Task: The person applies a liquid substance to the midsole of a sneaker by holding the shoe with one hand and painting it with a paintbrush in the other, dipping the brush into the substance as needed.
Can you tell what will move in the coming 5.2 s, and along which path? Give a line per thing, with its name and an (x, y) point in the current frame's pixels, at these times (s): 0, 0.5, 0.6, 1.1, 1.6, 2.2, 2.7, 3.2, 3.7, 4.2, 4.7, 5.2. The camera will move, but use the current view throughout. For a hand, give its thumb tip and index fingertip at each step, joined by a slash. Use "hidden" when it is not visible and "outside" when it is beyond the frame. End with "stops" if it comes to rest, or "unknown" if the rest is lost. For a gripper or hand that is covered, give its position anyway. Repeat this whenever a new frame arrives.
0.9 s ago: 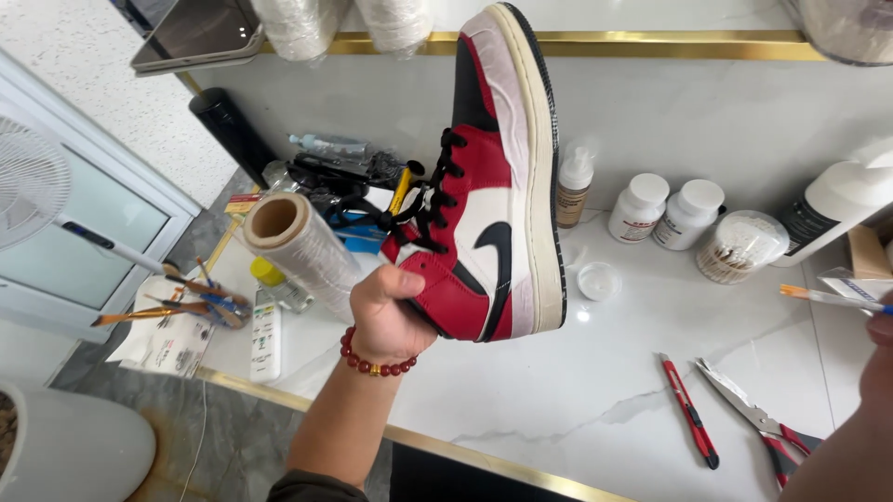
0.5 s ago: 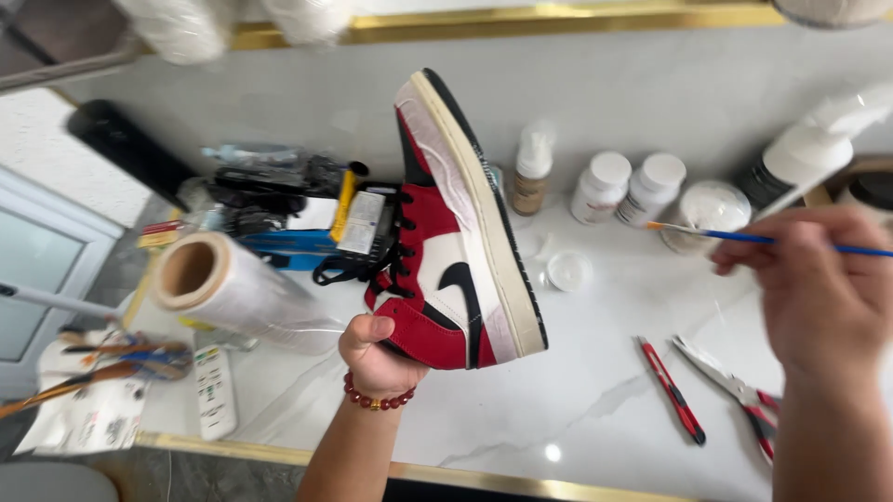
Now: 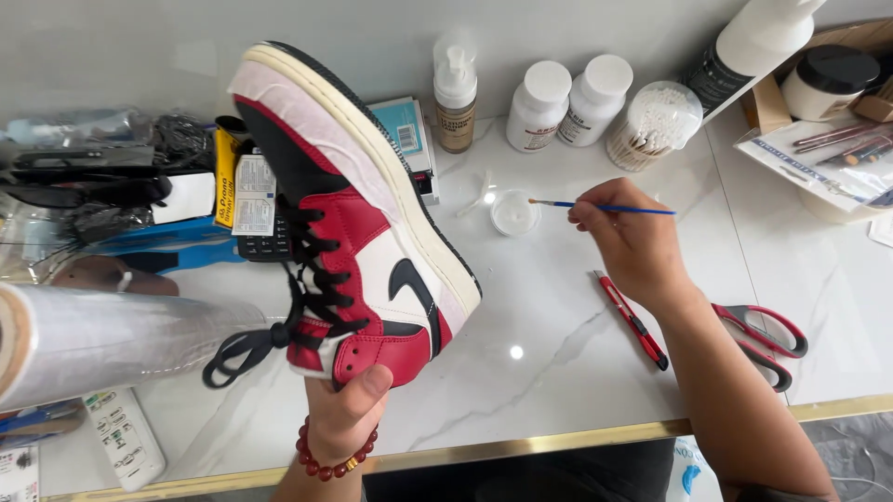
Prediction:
red, white and black sneaker: (363, 230) (342, 221) (349, 222) (368, 224) (416, 231) (417, 228) (417, 231) (412, 232) (400, 230) (398, 230) (386, 224) (392, 218)
blue paintbrush: (603, 208) (580, 206) (571, 207) (632, 178) (655, 257) (609, 283) (597, 299) (597, 304) (613, 318) (617, 327) (614, 336) (613, 293)
left hand: (382, 372)/(365, 294) (378, 376)/(343, 289) (374, 375)/(344, 284) (359, 365)/(359, 279) (402, 391)/(410, 303) (390, 392)/(405, 290) (385, 387)/(408, 298) (375, 387)/(406, 291) (365, 389)/(396, 294) (363, 385)/(396, 302) (356, 380)/(384, 292) (364, 378)/(389, 296)
right hand: (589, 202)/(592, 202) (554, 209)/(561, 209) (552, 209)/(558, 209) (629, 172)/(623, 182) (636, 252)/(626, 244) (569, 263)/(568, 260) (557, 271)/(556, 264) (557, 289)/(560, 279) (580, 306)/(581, 295) (575, 327)/(578, 311) (564, 325)/(568, 311) (587, 294)/(578, 285)

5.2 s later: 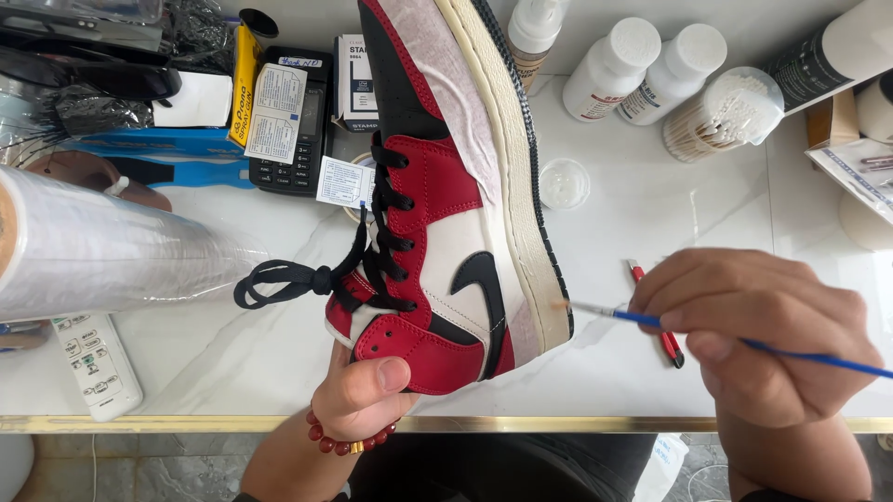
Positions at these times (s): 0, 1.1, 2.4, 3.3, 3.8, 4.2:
red, white and black sneaker: (449, 195) (448, 194) (436, 176) (479, 206) (472, 204) (480, 206)
blue paintbrush: (726, 339) (728, 342) (717, 379) (719, 280) (715, 326) (706, 306)
left hand: (393, 369)/(428, 280) (393, 354)/(428, 255) (381, 328)/(420, 236) (409, 375)/(445, 290) (403, 373)/(442, 277) (408, 375)/(447, 282)
right hand: (691, 333)/(680, 320) (696, 326)/(682, 336) (664, 351)/(659, 348) (705, 263)/(684, 267) (704, 310)/(684, 304) (702, 296)/(686, 290)

